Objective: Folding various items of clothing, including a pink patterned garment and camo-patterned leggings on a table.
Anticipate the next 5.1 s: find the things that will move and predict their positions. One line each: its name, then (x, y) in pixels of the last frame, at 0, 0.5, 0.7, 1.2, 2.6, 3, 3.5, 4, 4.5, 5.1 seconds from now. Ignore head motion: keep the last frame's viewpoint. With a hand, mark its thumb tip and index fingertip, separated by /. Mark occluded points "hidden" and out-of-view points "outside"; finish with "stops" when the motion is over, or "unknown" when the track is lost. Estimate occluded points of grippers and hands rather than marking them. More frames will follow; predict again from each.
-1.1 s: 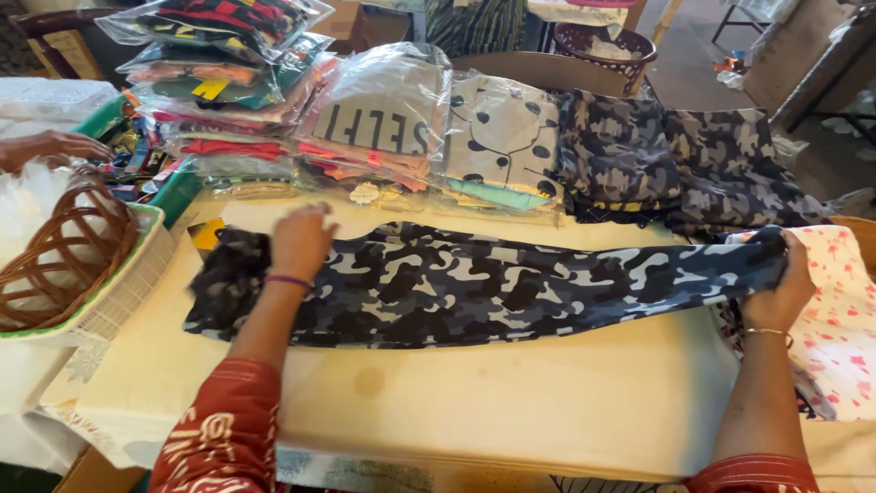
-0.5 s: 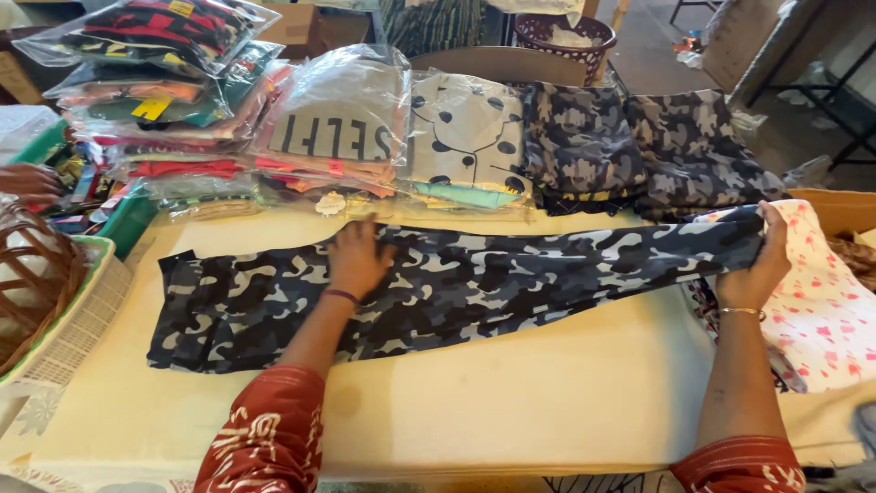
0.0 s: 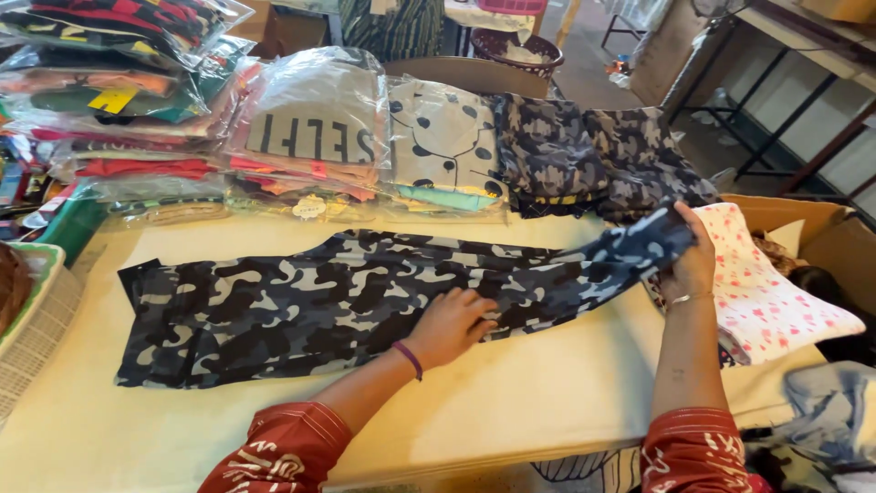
camo-patterned leggings: (397, 293) (378, 296) (380, 296) (382, 295) (372, 294) (344, 312) (333, 300) (459, 279) (409, 286) (399, 296)
left hand: (493, 330)/(495, 314) (484, 348)/(493, 319) (483, 353)/(494, 319) (487, 361)/(498, 319) (471, 317)/(476, 285) (386, 280)/(378, 242) (313, 287)/(307, 250) (341, 247)/(314, 239) (348, 228)/(360, 236) (326, 279)/(286, 295)
right hand: (676, 223)/(678, 202) (573, 232)/(563, 227) (489, 261)/(489, 249) (486, 245)/(492, 240) (586, 207)/(585, 190) (518, 225)/(515, 199) (484, 269)/(491, 235) (610, 231)/(599, 194) (463, 255)/(458, 180) (460, 284)/(468, 249)

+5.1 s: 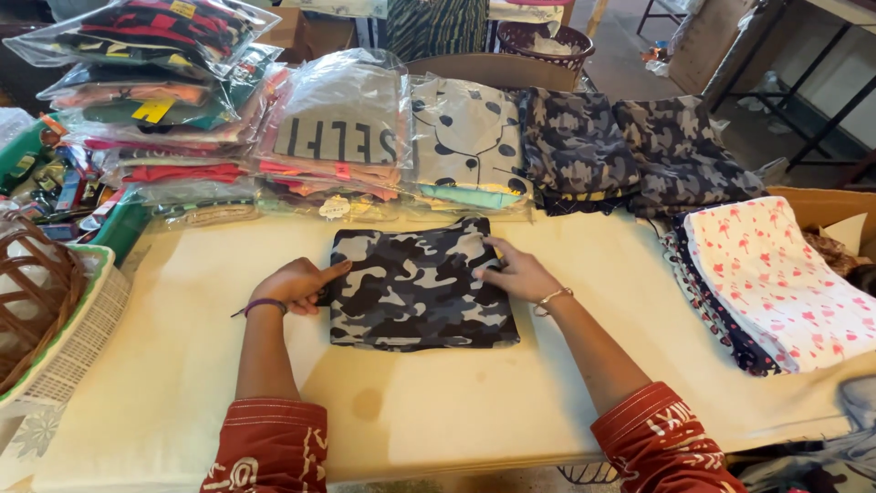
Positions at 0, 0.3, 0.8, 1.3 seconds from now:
camo-patterned leggings: (419, 289) (432, 317) (432, 326) (444, 326)
left hand: (350, 272)/(313, 288) (373, 290)/(361, 243) (388, 293)/(361, 290) (415, 297)/(418, 273)
right hand: (478, 276)/(486, 243) (509, 338)/(479, 313) (469, 300)/(479, 291) (450, 299)/(465, 218)

